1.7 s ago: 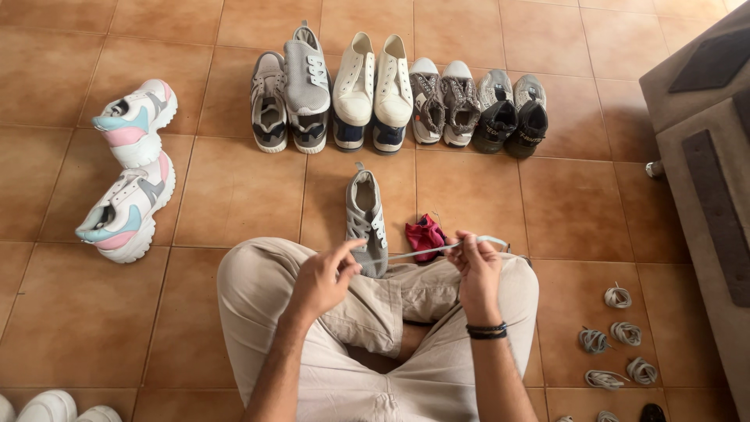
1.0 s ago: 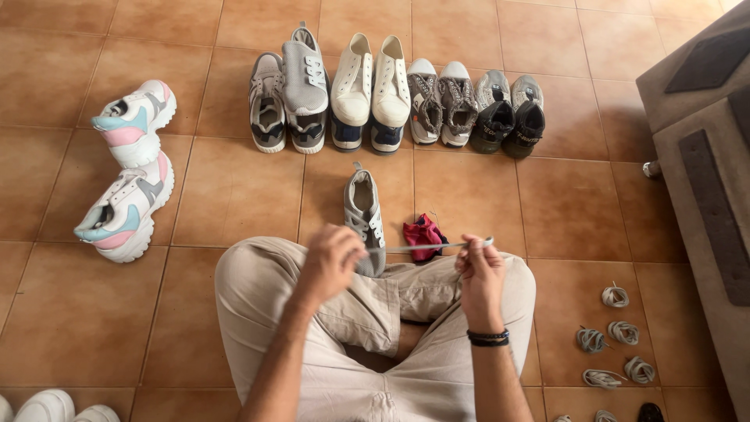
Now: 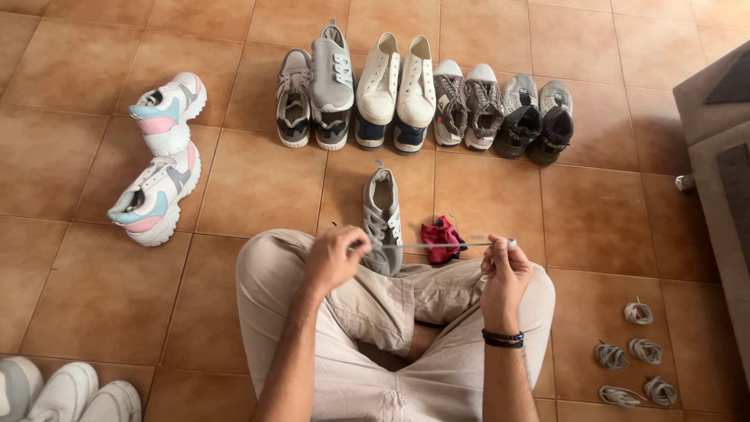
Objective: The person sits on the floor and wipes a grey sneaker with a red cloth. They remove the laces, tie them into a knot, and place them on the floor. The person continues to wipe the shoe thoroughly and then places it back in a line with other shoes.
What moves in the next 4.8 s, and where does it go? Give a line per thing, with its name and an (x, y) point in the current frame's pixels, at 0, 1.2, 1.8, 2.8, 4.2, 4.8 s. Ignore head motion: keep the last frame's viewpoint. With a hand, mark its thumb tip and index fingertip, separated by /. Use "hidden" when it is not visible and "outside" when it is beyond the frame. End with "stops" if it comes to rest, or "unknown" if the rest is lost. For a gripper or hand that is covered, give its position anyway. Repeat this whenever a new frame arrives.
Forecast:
grey shoelace: (443, 245) (419, 260) (404, 257) (399, 275) (403, 257) (429, 290)
left hand: (368, 246)/(362, 246) (400, 286)/(395, 281) (407, 262)/(410, 289) (397, 256)/(409, 265) (412, 261)/(423, 258) (419, 297)/(443, 303)
right hand: (503, 241)/(492, 240) (484, 244)/(476, 241) (418, 273)/(412, 264) (399, 288)/(393, 284) (408, 309)/(409, 303) (421, 263)/(421, 263)

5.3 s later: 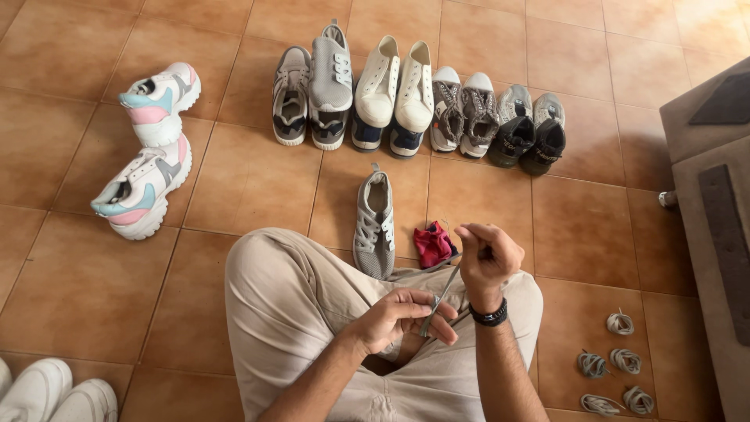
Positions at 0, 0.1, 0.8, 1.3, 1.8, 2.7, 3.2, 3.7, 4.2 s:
grey shoelace: (436, 305) (436, 308) (403, 256) (432, 289) (413, 265) (406, 262) (425, 279) (424, 284) (424, 287)
left hand: (428, 309)/(452, 315) (427, 312)/(449, 318) (406, 252)/(423, 249) (426, 298)/(444, 306) (410, 264)/(430, 256) (402, 255)/(423, 251) (423, 279)/(440, 289) (425, 285)/(426, 310) (420, 286)/(418, 314)
right hand: (463, 223)/(468, 229) (460, 227)/(465, 233) (412, 314)/(418, 314) (440, 271)/(443, 270) (414, 313)/(416, 311) (412, 315)/(405, 312) (445, 274)/(445, 271) (431, 278)/(430, 273) (430, 295)/(440, 271)

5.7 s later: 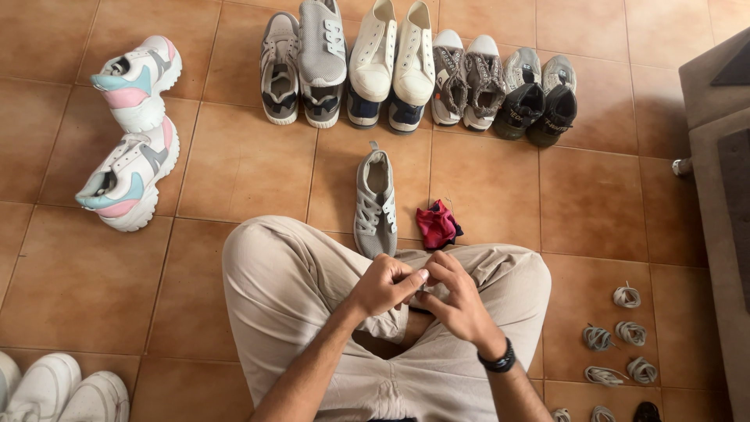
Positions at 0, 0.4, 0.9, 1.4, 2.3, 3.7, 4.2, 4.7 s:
grey shoelace: (422, 287) (425, 284) (431, 285) (456, 283) (553, 351) (601, 297) stops
left hand: (427, 274)/(404, 299) (428, 265)/(420, 292) (437, 264)/(431, 291) (461, 257)/(461, 284) (583, 348)/(586, 343) (593, 313)/(599, 292) (468, 260)/(483, 258) (400, 204)/(387, 186)
right hand: (420, 296)/(426, 279) (422, 295)/(413, 284) (437, 283)/(434, 286) (474, 285)/(469, 289) (581, 353)/(573, 356) (617, 309)/(629, 307) (563, 281)/(564, 278) (437, 240)/(443, 218)

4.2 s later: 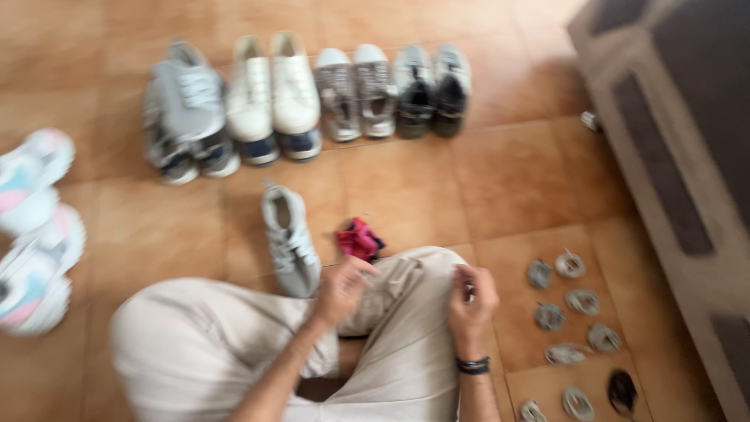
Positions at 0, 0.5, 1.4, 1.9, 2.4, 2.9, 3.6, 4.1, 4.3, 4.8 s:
grey sneaker with white sole: (291, 241) (291, 241) (274, 256) (298, 290) (284, 319) (250, 330) (267, 297) (278, 284) (281, 290) (281, 294)
red cloth: (359, 239) (342, 233) (329, 252) (354, 250) (289, 291) (281, 288) (293, 287) (268, 288) (307, 279) (306, 279)
left hand: (360, 277)/(372, 271) (293, 233)/(277, 218) (295, 250)/(280, 247) (310, 290)/(328, 281) (310, 334)/(313, 312) (281, 335)/(271, 316) (289, 319)/(288, 317) (301, 314)/(301, 308) (300, 312)/(300, 304) (305, 318)/(308, 314)
right hand: (458, 272)/(457, 268) (345, 258)/(344, 234) (322, 262)/(332, 252) (346, 258)/(350, 246) (276, 318)/(279, 297) (279, 305)/(278, 296) (291, 292)/(289, 289) (269, 303)/(262, 299) (302, 281)/(302, 279) (303, 283)/(302, 282)

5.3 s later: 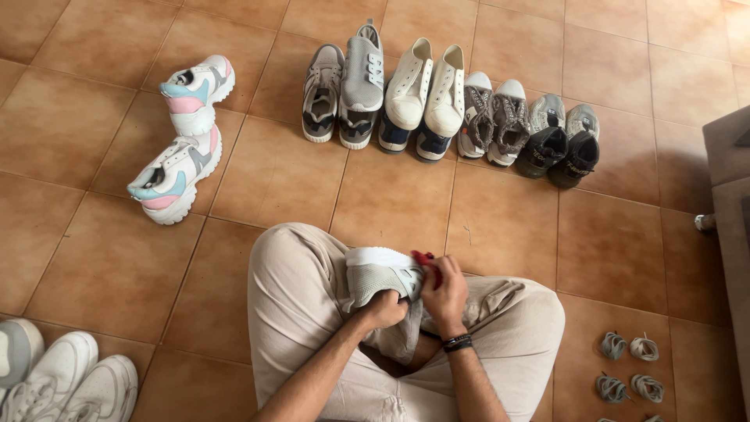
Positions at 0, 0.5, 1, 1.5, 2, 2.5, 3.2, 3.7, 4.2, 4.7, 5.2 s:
grey sneaker with white sole: (383, 275) (382, 277) (383, 279) (384, 283) (399, 282) (423, 290) (398, 301) (383, 296) stops
red cloth: (428, 266) (420, 265) (412, 263) (414, 272) (436, 269) (478, 277) (454, 284) (441, 288) (438, 293) (436, 284) (435, 282)
left hand: (404, 301)/(403, 293) (406, 302)/(409, 290) (404, 302)/(411, 290) (405, 305)/(409, 301) (416, 276)/(438, 274) (435, 279)/(460, 282) (431, 317)/(442, 301) (417, 303)/(418, 301) (419, 312)/(423, 309) (419, 306)/(424, 301) (421, 309)/(430, 304)
right hand: (428, 265)/(431, 264) (426, 270)/(426, 265) (417, 272)/(418, 271) (414, 281)/(416, 276) (435, 283)/(436, 278) (478, 283)/(481, 280) (457, 291)/(460, 278) (441, 295)/(444, 285) (435, 306)/(433, 293) (432, 297)/(430, 287) (434, 296)/(431, 284)

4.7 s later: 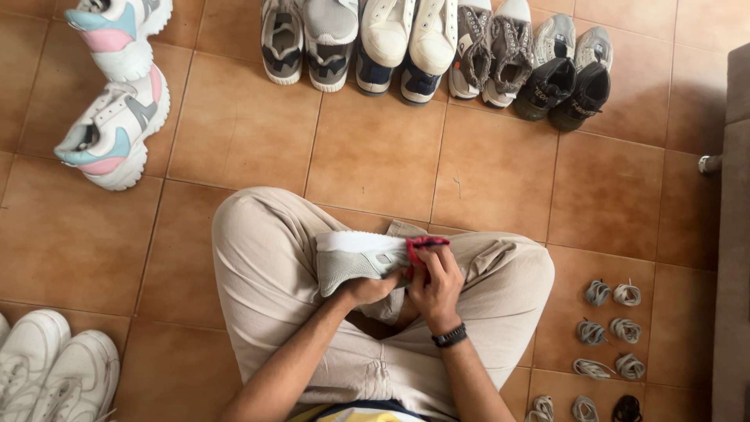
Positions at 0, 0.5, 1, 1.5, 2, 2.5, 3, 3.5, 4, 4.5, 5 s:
grey sneaker with white sole: (369, 259) (369, 256) (375, 255) (374, 257) (374, 254) (375, 255) (376, 254) (382, 250) stops
red cloth: (424, 249) (423, 246) (440, 262) (398, 247) (399, 245) (401, 245) (403, 247) (434, 263) (411, 258) (411, 258) (436, 282)
left hand: (406, 270)/(412, 263) (408, 271)/(417, 265) (403, 265)/(402, 259) (394, 267)/(396, 266) (396, 267)/(396, 266) (398, 268)/(400, 262) (399, 269)/(401, 266) (404, 269)/(403, 262) (400, 269)/(401, 271) (401, 269)/(398, 271) (400, 266)/(401, 260)
right hand: (420, 262)/(418, 253) (422, 261)/(419, 249) (435, 267)/(438, 259) (397, 260)/(394, 251) (398, 257)/(394, 247) (402, 257)/(398, 248) (403, 259)/(400, 249) (430, 267)/(433, 261) (408, 270)/(405, 262) (408, 267)/(406, 259) (432, 281)/(435, 275)

